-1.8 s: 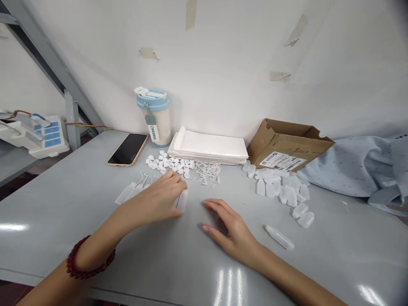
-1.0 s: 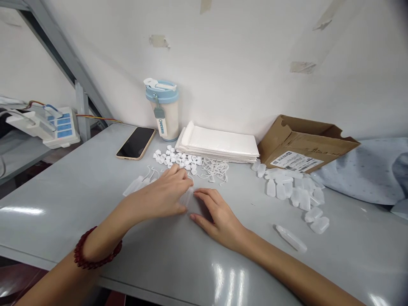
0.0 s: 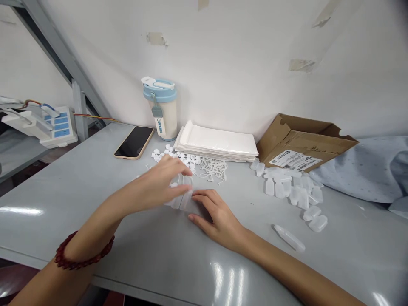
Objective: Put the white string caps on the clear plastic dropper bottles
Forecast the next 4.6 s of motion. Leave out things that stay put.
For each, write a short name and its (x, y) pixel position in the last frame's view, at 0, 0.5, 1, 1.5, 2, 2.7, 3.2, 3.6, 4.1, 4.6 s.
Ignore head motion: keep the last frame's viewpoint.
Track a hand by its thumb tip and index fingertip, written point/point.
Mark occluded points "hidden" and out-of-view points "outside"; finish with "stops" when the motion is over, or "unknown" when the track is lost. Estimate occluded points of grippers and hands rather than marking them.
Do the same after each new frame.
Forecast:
left hand: (189, 185)/(190, 178) (185, 168)/(183, 171) (187, 213)/(193, 191) (184, 209)/(190, 197) (179, 209)/(186, 199) (177, 207)/(186, 198) (176, 207)/(186, 198) (178, 208)/(186, 199) stops

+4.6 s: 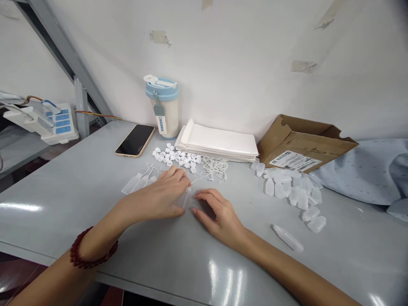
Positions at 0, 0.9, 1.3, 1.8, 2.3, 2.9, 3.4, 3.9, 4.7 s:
clear plastic dropper bottle: (288, 239) (288, 239) (288, 239) (288, 239) (292, 240) (295, 241) (251, 209) (243, 215) (249, 213)
left hand: (181, 206)/(186, 196) (181, 207)/(188, 196) (181, 206)/(186, 198) (180, 206)/(188, 196) (204, 194)/(202, 178) (211, 164)/(209, 172) (225, 185)/(228, 190) (232, 202)/(239, 207) (235, 211)/(247, 207)
right hand: (196, 210)/(192, 200) (197, 208)/(194, 200) (197, 209)/(194, 200) (197, 208)/(194, 200) (226, 196)/(222, 186) (290, 238)/(288, 228) (247, 205)/(244, 190) (241, 213)/(240, 196) (247, 207)/(243, 197)

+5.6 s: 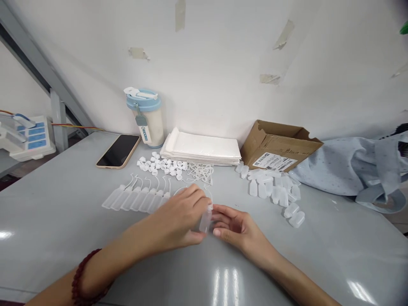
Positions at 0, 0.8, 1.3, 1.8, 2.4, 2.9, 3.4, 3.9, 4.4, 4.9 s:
clear plastic dropper bottle: (206, 218) (179, 207) (179, 207) (179, 206) (181, 201) stops
white string cap: (210, 206) (183, 197) stops
clear plastic dropper bottle: hidden hidden hidden hidden hidden hidden hidden hidden (233, 197) (226, 208)
white string cap: hidden hidden hidden hidden hidden hidden (214, 188) (208, 191) (215, 194) (223, 201)
left hand: (201, 227)/(208, 216) (178, 218)/(182, 204) (177, 217)/(181, 203) (176, 216)/(181, 203) (191, 211)/(189, 194) (213, 182)/(208, 192) (211, 188)/(215, 192) (206, 191)/(207, 196) (211, 194)/(213, 197) (216, 204)/(224, 205)
right hand: (213, 231)/(206, 212) (212, 224)/(205, 208) (213, 221)/(207, 208) (213, 220)/(207, 207) (228, 203)/(223, 195) (250, 185)/(248, 175) (266, 186)/(249, 175) (263, 181)/(255, 174) (235, 201)/(232, 192) (228, 213)/(224, 196)

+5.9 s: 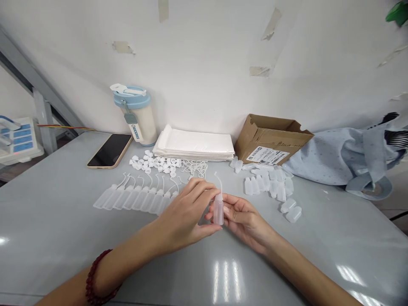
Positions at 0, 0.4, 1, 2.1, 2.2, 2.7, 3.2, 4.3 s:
clear plastic dropper bottle: (219, 212) (212, 210) (211, 212) (182, 204) stops
white string cap: (219, 197) (216, 197) (214, 200) (187, 192) (186, 194) (186, 194) (184, 194) (182, 195)
left hand: (218, 223)/(223, 198) (209, 213)/(220, 198) (206, 217)/(218, 203) (177, 210)/(186, 199) (176, 211)/(186, 201) (179, 210)/(185, 203) (177, 213)/(186, 203) (179, 214)/(185, 200)
right hand: (221, 208)/(210, 198) (221, 200)/(211, 193) (218, 199)/(208, 195) (209, 183)/(208, 186) (209, 185)/(207, 186) (191, 205)/(186, 197) (190, 207)/(184, 199) (189, 208)/(184, 199)

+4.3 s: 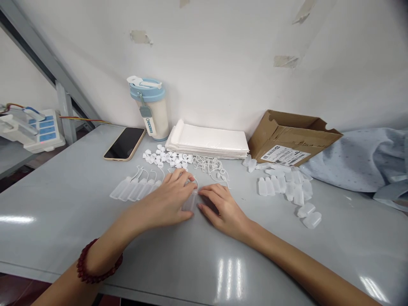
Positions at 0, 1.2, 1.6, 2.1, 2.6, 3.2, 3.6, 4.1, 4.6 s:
clear plastic dropper bottle: (270, 186) (270, 186) (270, 186) (270, 186) (270, 186) (270, 186) (270, 186) (270, 186) (253, 191)
white string cap: hidden hidden hidden hidden (223, 177) (215, 184) (219, 194) (222, 201) (220, 200)
left hand: (191, 211)/(197, 197) (193, 211)/(197, 196) (191, 210)/(196, 196) (191, 212)/(196, 193) (207, 210)/(201, 183) (205, 189)/(208, 194) (215, 198)/(216, 197) (218, 204)/(223, 208) (215, 203)/(218, 209)
right hand: (201, 205)/(196, 196) (203, 203)/(198, 197) (202, 205)/(197, 199) (202, 205)/(197, 199) (227, 179)/(224, 178) (222, 184)/(222, 183) (219, 194)/(220, 196) (225, 199)/(223, 205) (265, 178)/(263, 177)

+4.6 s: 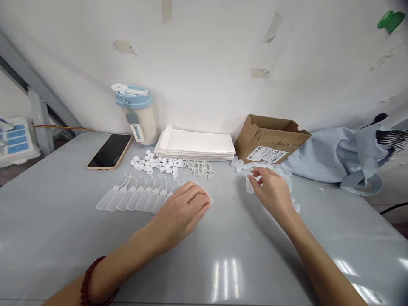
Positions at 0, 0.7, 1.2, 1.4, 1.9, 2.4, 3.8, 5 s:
clear plastic dropper bottle: (240, 190) (215, 200) (212, 203) (212, 204) (213, 208) (213, 208) (214, 210) (196, 204)
white string cap: (210, 201) (209, 196) (211, 200) (212, 201) (214, 203) (214, 201) (216, 196) (198, 192)
left hand: (206, 204)/(209, 209) (205, 198)/(206, 196) (211, 204)/(212, 203) (212, 207)/(212, 204) (211, 205)/(214, 205) (210, 205)/(215, 202) (215, 218)/(217, 202) (198, 211)/(200, 195)
right hand: (251, 176)/(250, 175) (217, 204)/(217, 194) (215, 210)/(215, 201) (214, 209)/(213, 203) (213, 212)/(212, 202) (214, 209)/(214, 204) (215, 203)/(215, 196) (206, 215)/(199, 194)

